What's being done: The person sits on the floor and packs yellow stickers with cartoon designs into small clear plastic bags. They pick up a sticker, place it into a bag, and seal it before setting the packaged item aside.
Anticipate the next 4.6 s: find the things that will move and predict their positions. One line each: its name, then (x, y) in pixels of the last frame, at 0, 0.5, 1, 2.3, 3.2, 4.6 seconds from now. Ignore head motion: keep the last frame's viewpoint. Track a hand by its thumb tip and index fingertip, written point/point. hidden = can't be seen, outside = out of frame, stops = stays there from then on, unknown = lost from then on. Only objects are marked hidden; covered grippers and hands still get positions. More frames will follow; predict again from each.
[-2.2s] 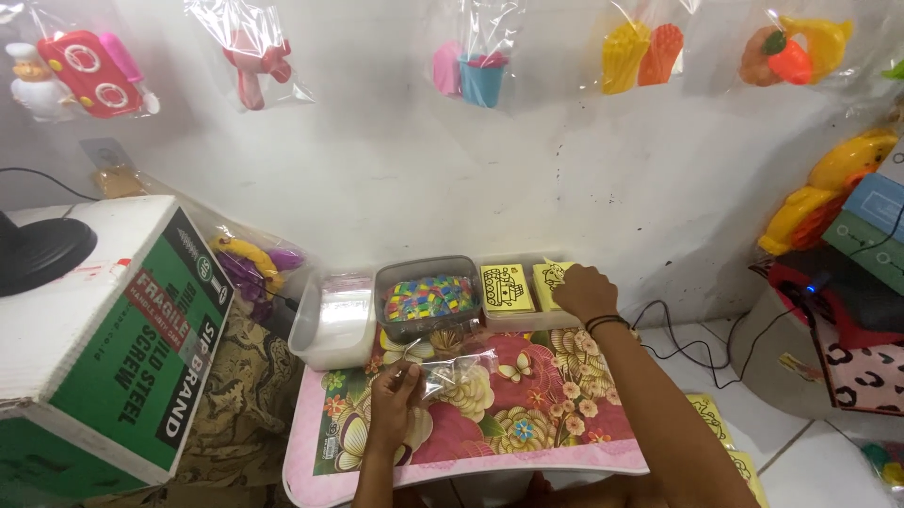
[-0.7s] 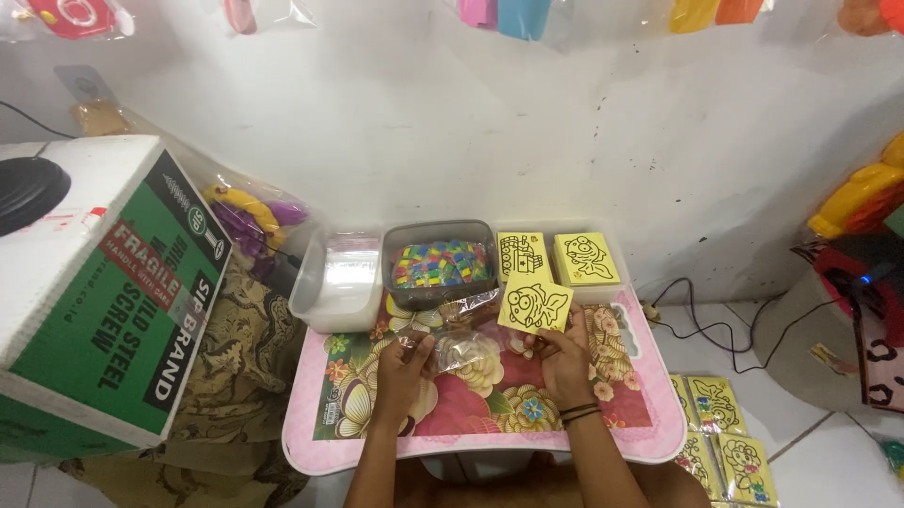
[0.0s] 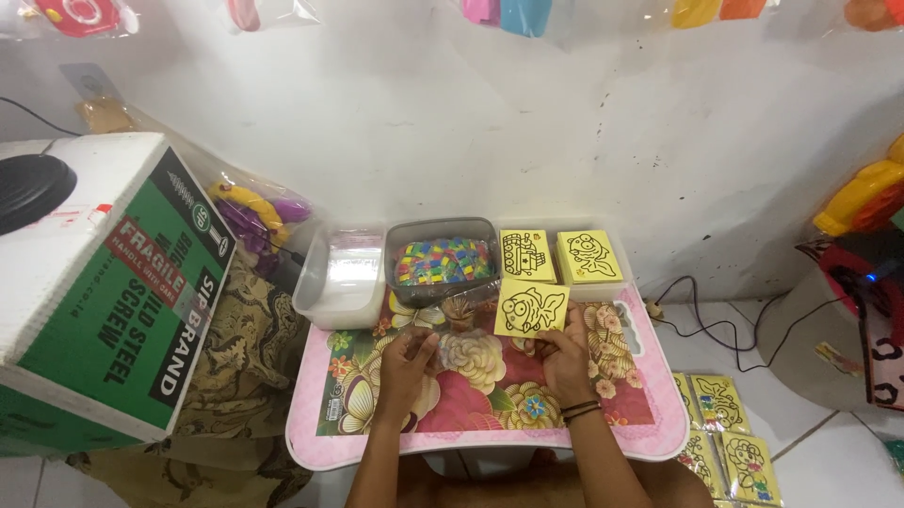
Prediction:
yellow fish sticker: (533, 309) (519, 316) (515, 322) (478, 337) (458, 348) (432, 340)
clear plastic bag: (463, 325) (468, 329) (466, 333) (479, 332) (473, 343) (456, 333)
right hand: (541, 332)/(554, 301) (535, 319)/(540, 301) (513, 327)/(533, 305) (508, 333)/(513, 315) (505, 344)/(497, 341) (511, 333)/(506, 319)

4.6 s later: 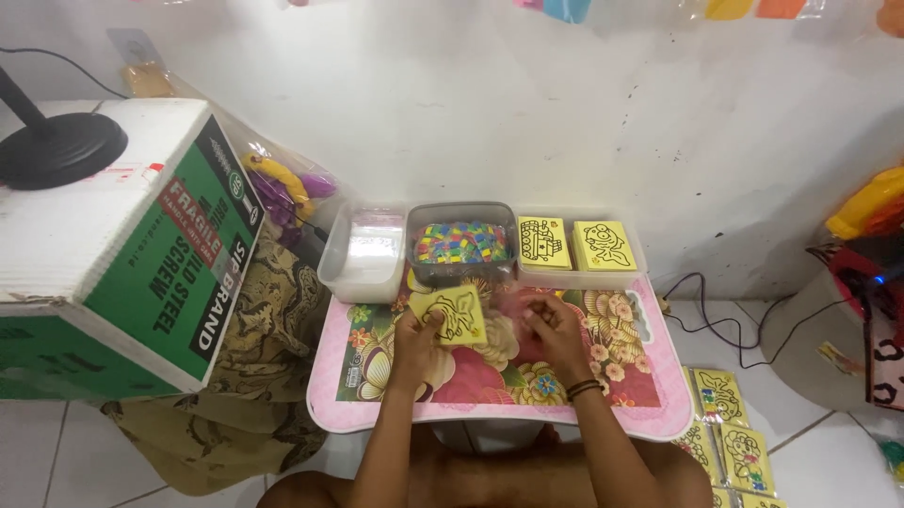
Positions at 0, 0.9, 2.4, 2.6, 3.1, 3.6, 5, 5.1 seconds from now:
clear plastic bag: (473, 310) (456, 289) (458, 290) (458, 289) (459, 291) (460, 296) (466, 305) (469, 306)
left hand: (441, 313)/(442, 306) (423, 305)/(427, 301) (426, 306)/(427, 299) (424, 306)/(427, 297) (424, 307)/(428, 299) (426, 306)/(430, 303) (430, 312)/(432, 305) (434, 313)/(435, 307)
right hand: (526, 313)/(522, 300) (476, 310)/(471, 283) (486, 300)/(488, 300) (483, 305)/(483, 300) (486, 302)/(482, 299) (534, 301)/(532, 294) (531, 321)/(535, 322) (532, 323)/(536, 325)

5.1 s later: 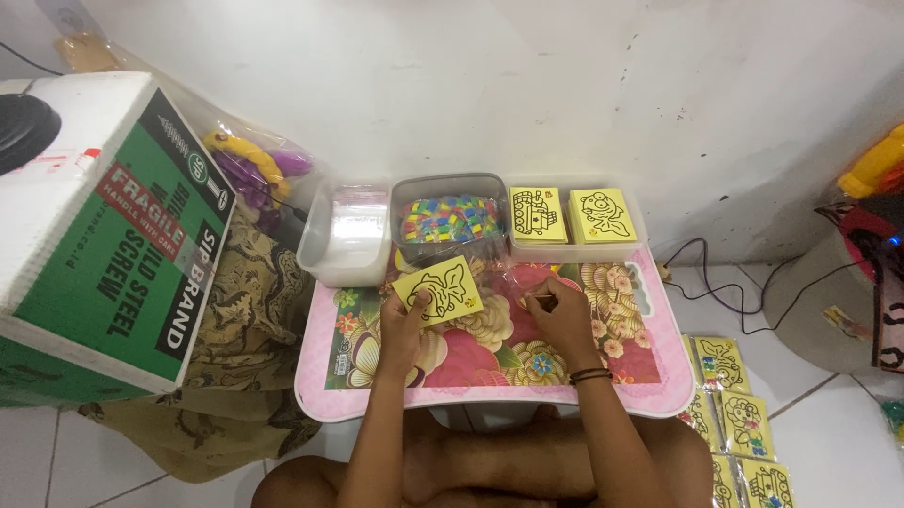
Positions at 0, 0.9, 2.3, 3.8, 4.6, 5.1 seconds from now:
right hand: (528, 299)/(532, 300) (523, 296)/(526, 282) (537, 287)/(537, 290) stops

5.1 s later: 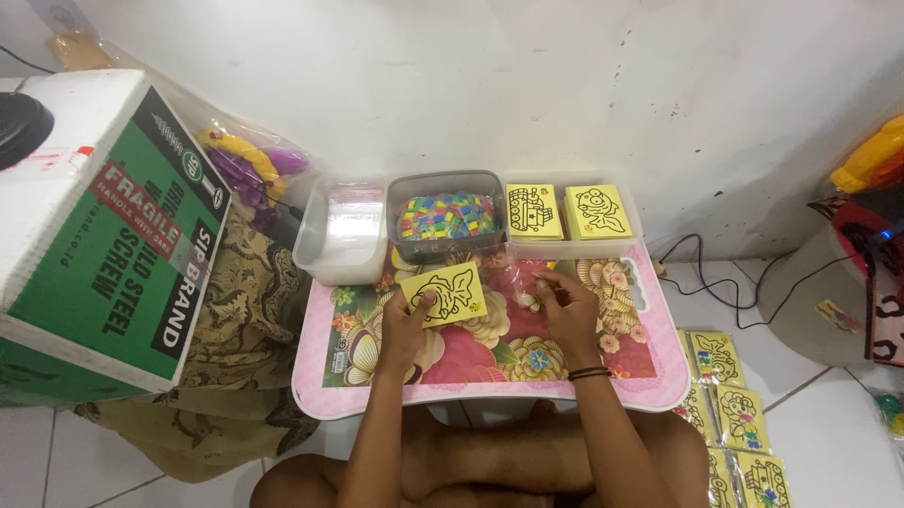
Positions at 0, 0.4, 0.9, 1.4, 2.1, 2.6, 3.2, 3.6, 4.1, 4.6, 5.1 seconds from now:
left hand: (428, 291)/(432, 289) (429, 292)/(432, 289) (431, 292)/(433, 297) (431, 290)/(433, 296) (431, 289)/(433, 297) (432, 289)/(436, 295) (433, 291)/(437, 296) (433, 289)/(436, 290) (432, 285)/(436, 289) (437, 285)/(438, 292) (459, 306)/(446, 300)
right hand: (538, 285)/(535, 278) (549, 278)/(549, 270) (553, 276)/(550, 271) (554, 274)/(555, 268) (554, 273)/(572, 257) (554, 274)/(571, 258) (532, 290)/(525, 280) (533, 289)/(532, 280) (522, 303)/(523, 293) (496, 303)/(491, 288) (477, 310)/(478, 297)

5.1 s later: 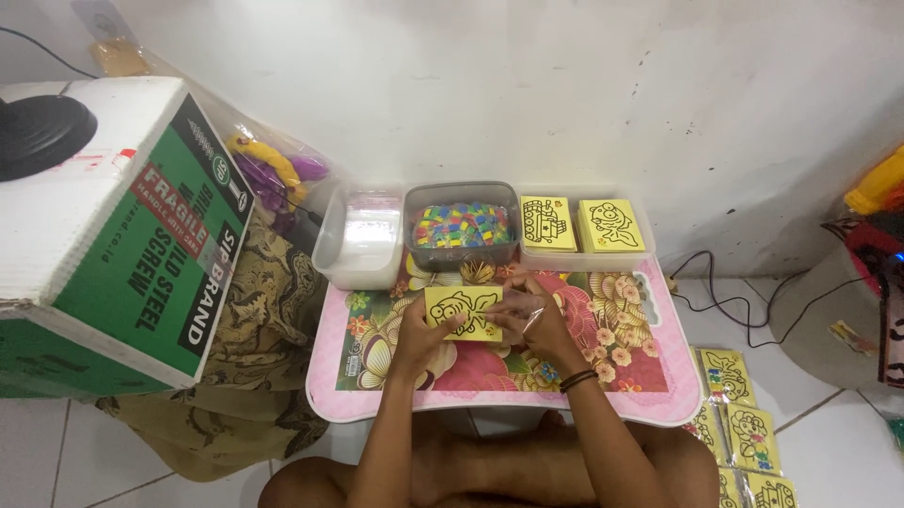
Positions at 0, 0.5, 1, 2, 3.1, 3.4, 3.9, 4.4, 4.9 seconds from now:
small multicolored packet: hidden hidden hidden hidden hidden hidden (501, 228) (541, 311) (490, 309)
left hand: (470, 316)/(457, 310) (470, 321)/(453, 306) (465, 316)/(450, 301) (462, 316)/(451, 301) (453, 309)/(451, 290) (455, 307)/(451, 292) (458, 307)/(451, 299) (456, 305)/(449, 294) (461, 309)/(456, 297)
right hand: (487, 321)/(488, 308) (482, 328)/(484, 316) (516, 304)/(510, 314) (499, 315)/(489, 293) (492, 220)/(470, 208) (496, 221)/(471, 213) (518, 233)/(515, 221) (554, 312)/(552, 300) (518, 303)/(519, 289)

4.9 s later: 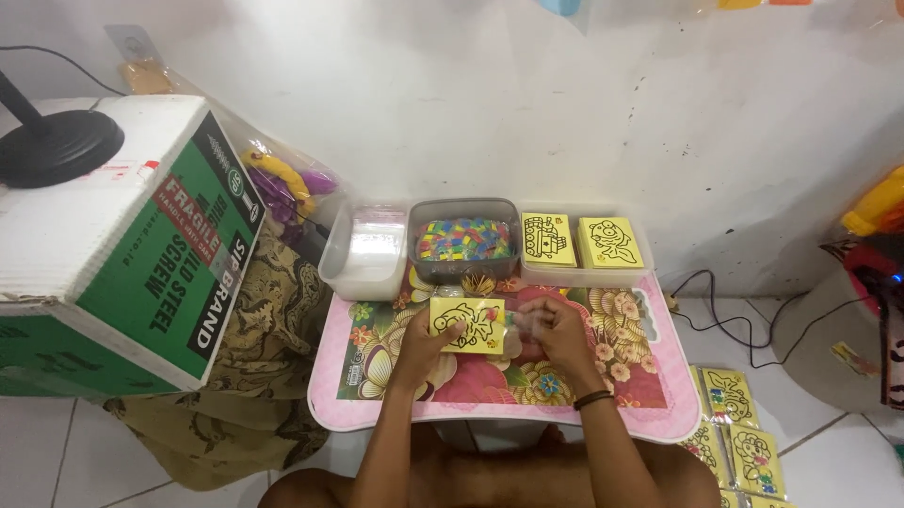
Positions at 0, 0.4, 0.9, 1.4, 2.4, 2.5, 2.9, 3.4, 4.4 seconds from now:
yellow fish sticker: (468, 326) (469, 327) (480, 341) (482, 349) (488, 350) stops
clear plastic bag: (483, 325) (487, 325) (498, 337) (498, 345) (505, 347) stops
left hand: (463, 326)/(459, 314) (465, 329)/(462, 318) (469, 332)/(465, 336) (474, 334)/(470, 339) (469, 339)/(469, 347) stops
right hand: (520, 321)/(520, 307) (499, 326)/(519, 281) (506, 337)/(514, 335) (498, 341)/(507, 347) (505, 334)/(509, 334) (503, 334)/(508, 335) (500, 338)/(499, 336) stops

